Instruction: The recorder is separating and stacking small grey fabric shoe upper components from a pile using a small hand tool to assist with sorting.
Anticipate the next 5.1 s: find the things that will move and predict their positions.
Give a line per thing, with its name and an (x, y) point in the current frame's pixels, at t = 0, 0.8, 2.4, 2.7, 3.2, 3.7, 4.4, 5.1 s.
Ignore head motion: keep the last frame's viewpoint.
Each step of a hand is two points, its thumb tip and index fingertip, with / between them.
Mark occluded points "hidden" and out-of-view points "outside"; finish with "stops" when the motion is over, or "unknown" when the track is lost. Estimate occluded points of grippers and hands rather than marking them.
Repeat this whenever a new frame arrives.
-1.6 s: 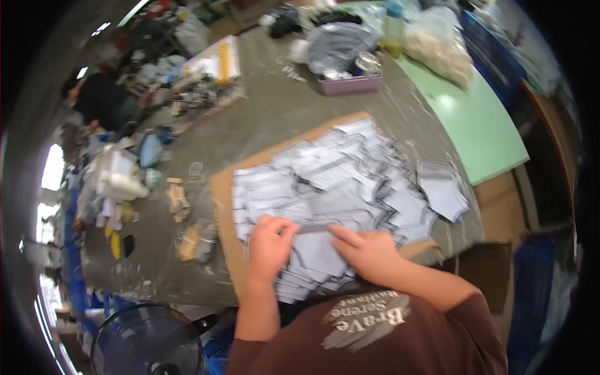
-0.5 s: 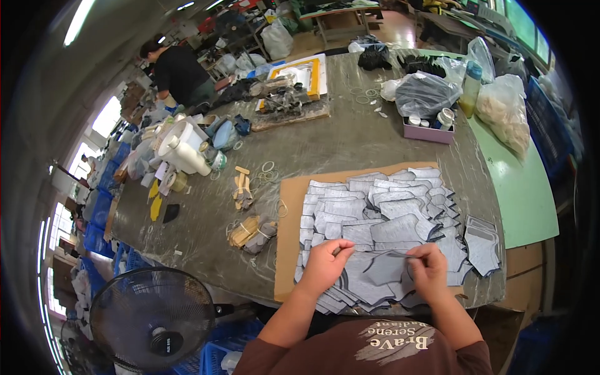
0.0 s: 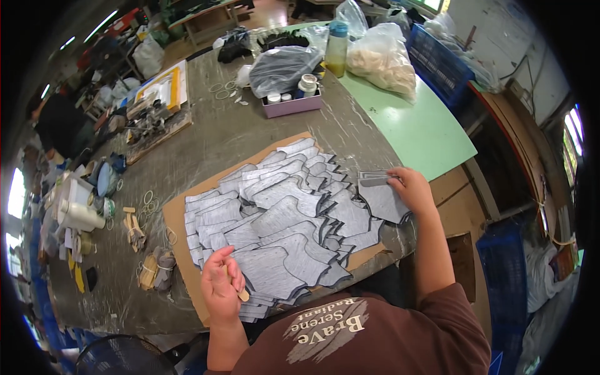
bunch of tan-backed adhesive strips: (237, 287) hidden (248, 276) (225, 292) (213, 294) (225, 316) (217, 320) (208, 322)
dark grey adhesive strip: hidden hidden (264, 232) (223, 247) (247, 272) (218, 274) (214, 281) (210, 288)
left hand: (210, 267)/(229, 251) (310, 299)/(266, 236) (251, 255)/(250, 251) (217, 269)/(212, 267) (232, 286)/(229, 285) (218, 296)/(221, 294) unknown
right hand: (393, 181)/(393, 176) (284, 277)/(282, 274) (470, 199)/(471, 191) (294, 298)/(272, 276) (296, 284)/(287, 274) (297, 283)/(292, 260) (294, 273)/(286, 254) (295, 287)/(288, 269)

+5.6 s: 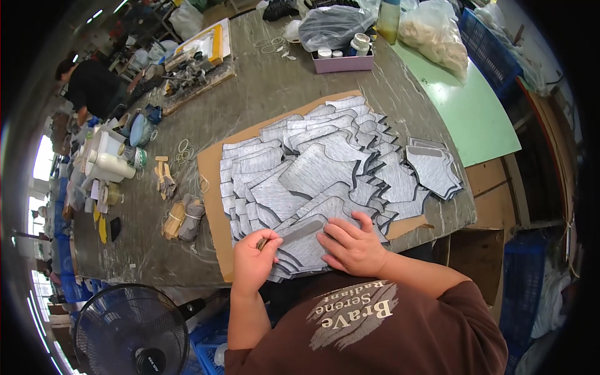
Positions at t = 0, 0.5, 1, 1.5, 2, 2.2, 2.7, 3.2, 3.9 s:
bunch of tan-backed adhesive strips: (262, 244) (259, 240) (262, 237) hidden hidden hidden (263, 256) (302, 258) (300, 227)
grey fabric shoe panel: (311, 242) (311, 242) (311, 242) (310, 247) (311, 250) (319, 240) (432, 177) (425, 161) (434, 164)
dark grey adhesive strip: (300, 232) (299, 229) (299, 228) (303, 227) (311, 231) (313, 223) hidden hidden hidden
left hand: (278, 240)/(277, 240) (276, 236)/(276, 237) (279, 235)/(277, 234) (296, 241)/(286, 229) (301, 241)/(290, 236) (304, 242)/(293, 234) (254, 231)/(250, 219) (305, 261)/(317, 257) (302, 224)/(312, 214)
right hand: (327, 258)/(322, 238) (325, 258)/(321, 241) (327, 257)/(322, 239) (327, 248)/(320, 226) (323, 235)/(327, 226) (331, 226)/(340, 221) (441, 158)/(440, 152) (438, 140)/(442, 135) (344, 249)/(332, 212)

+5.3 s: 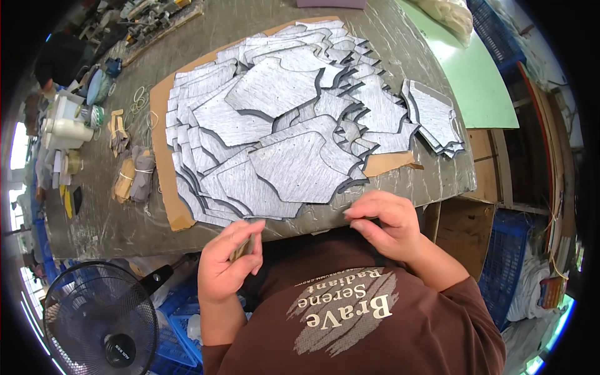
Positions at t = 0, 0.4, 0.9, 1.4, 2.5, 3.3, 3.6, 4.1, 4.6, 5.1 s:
bunch of tan-backed adhesive strips: (244, 248) (284, 203) (266, 195) hidden (239, 160) (246, 181) (245, 178) (250, 163) (297, 178) (298, 189)
grey fabric shoe panel: (298, 168) (298, 168) (298, 168) (298, 168) (298, 168) (301, 160) (309, 161) (441, 121) (458, 112) (458, 112)
dark grey adhesive strip: hidden (282, 187) (276, 188) (266, 233) (293, 145) (291, 150) (303, 165) (439, 97) (453, 92) (453, 92)
left hand: (261, 261)/(260, 224) (303, 217)/(300, 168) (290, 209)/(291, 178) (285, 224)/(281, 223) (259, 160)/(257, 162) (262, 172)/(257, 169) (269, 174)/(269, 161) (265, 159)/(269, 154) (293, 182)/(293, 154) (305, 197)/(305, 164)
right hand: (354, 223)/(349, 215) (303, 204)/(308, 201) (302, 195)/(304, 199) (320, 185)/(320, 185) (315, 191)/(307, 173) (311, 179)/(305, 152) (309, 173)/(313, 162) (445, 110)/(446, 107) (316, 184)/(314, 179) (311, 190)/(315, 191)

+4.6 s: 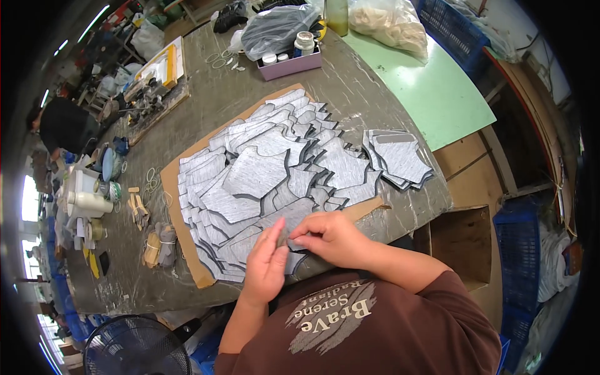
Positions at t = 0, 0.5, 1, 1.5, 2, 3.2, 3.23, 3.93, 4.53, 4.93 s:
bunch of tan-backed adhesive strips: (283, 240) (286, 248) (266, 237) (249, 227) (252, 224) (246, 235) (243, 235) (238, 244) (271, 259) (278, 262)
grey fabric shoe panel: (292, 217) (292, 217) (292, 217) (292, 217) (292, 217) (341, 216) (353, 208) (398, 162) stops
dark grey adhesive strip: hidden (288, 245) (288, 259) (286, 214) (287, 212) (331, 193) (346, 182) (390, 144) stops
left hand: (280, 244)/(278, 221) (292, 253)/(288, 228) (293, 257)/(291, 252) (263, 226)/(262, 225) (265, 222)/(264, 220) (257, 228)/(256, 222) (254, 228)/(255, 221) (217, 237)/(231, 218) (278, 267)/(268, 244) (289, 267)/(279, 243)
right hand: (297, 243)/(295, 239) (295, 248)/(298, 248) (304, 242)/(307, 245) (311, 229)/(306, 214) (313, 229)/(306, 215) (352, 187)/(355, 184) (365, 179)/(367, 175) (303, 264)/(295, 260) (290, 261)/(287, 256) (288, 258)/(288, 256)

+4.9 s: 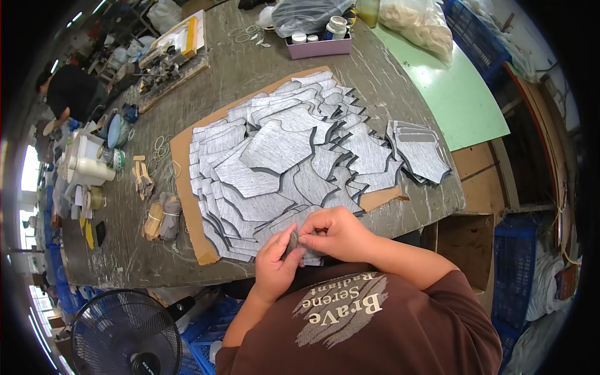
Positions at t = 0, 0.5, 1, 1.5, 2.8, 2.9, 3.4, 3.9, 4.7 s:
bunch of tan-backed adhesive strips: (291, 243) (293, 243) (286, 247) (240, 248) (262, 231) (263, 231) (266, 242) (263, 235) (294, 238)
grey fabric shoe panel: (307, 234) (307, 234) (307, 234) (307, 234) (307, 234) (307, 234) (308, 231) (416, 157) (419, 155)
dark grey adhesive strip: (293, 240) (296, 241) (307, 243) (279, 227) (296, 220) (296, 219) (303, 224) (408, 139) (411, 136)
tan backing paper: hidden hidden (325, 250) (348, 215) hidden hidden hidden hidden hidden
left hand: (302, 250)/(294, 223) (305, 249)/(300, 224) (289, 243)/(293, 225) (263, 243)/(258, 244) (276, 231)/(275, 230) (276, 230)/(274, 230) (278, 235)/(275, 234) (273, 232)/(276, 225) (302, 244)/(296, 219)
right hand: (304, 240)/(303, 237) (304, 244)/(304, 242) (306, 233)/(308, 238) (343, 206)/(347, 207) (322, 240)/(313, 231) (321, 239)/(314, 230) (326, 225)/(325, 211) (429, 137)/(431, 145) (305, 238)/(306, 237)

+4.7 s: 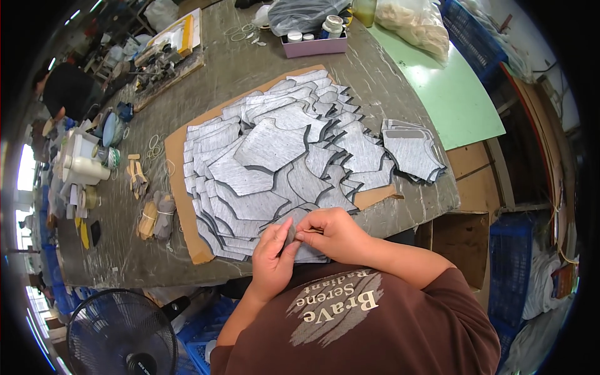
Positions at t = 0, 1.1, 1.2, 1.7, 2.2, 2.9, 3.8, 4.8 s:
bunch of tan-backed adhesive strips: (288, 236) hidden hidden (246, 242) (248, 241) (251, 236) (255, 246) (277, 244)
dark grey adhesive strip: hidden (292, 250) (285, 257) (282, 227) (282, 226) (283, 222) (295, 231) (308, 241)
tan backing paper: hidden hidden (308, 239) (348, 214) (348, 214) (349, 213) hidden (352, 209)
left hand: (296, 242)/(290, 217) (296, 246)/(294, 238) (292, 249)/(289, 247) (261, 240)/(261, 238) (260, 239)/(262, 238) (263, 234)/(264, 233) (269, 242)/(270, 234) (292, 245)/(294, 249)
right hand: (299, 237)/(300, 235) (304, 241)/(306, 247) (309, 236)/(308, 241) (308, 241)/(300, 228) (309, 239)/(300, 228) (310, 235)/(303, 228) (309, 232)/(306, 224) (326, 248)/(315, 243)

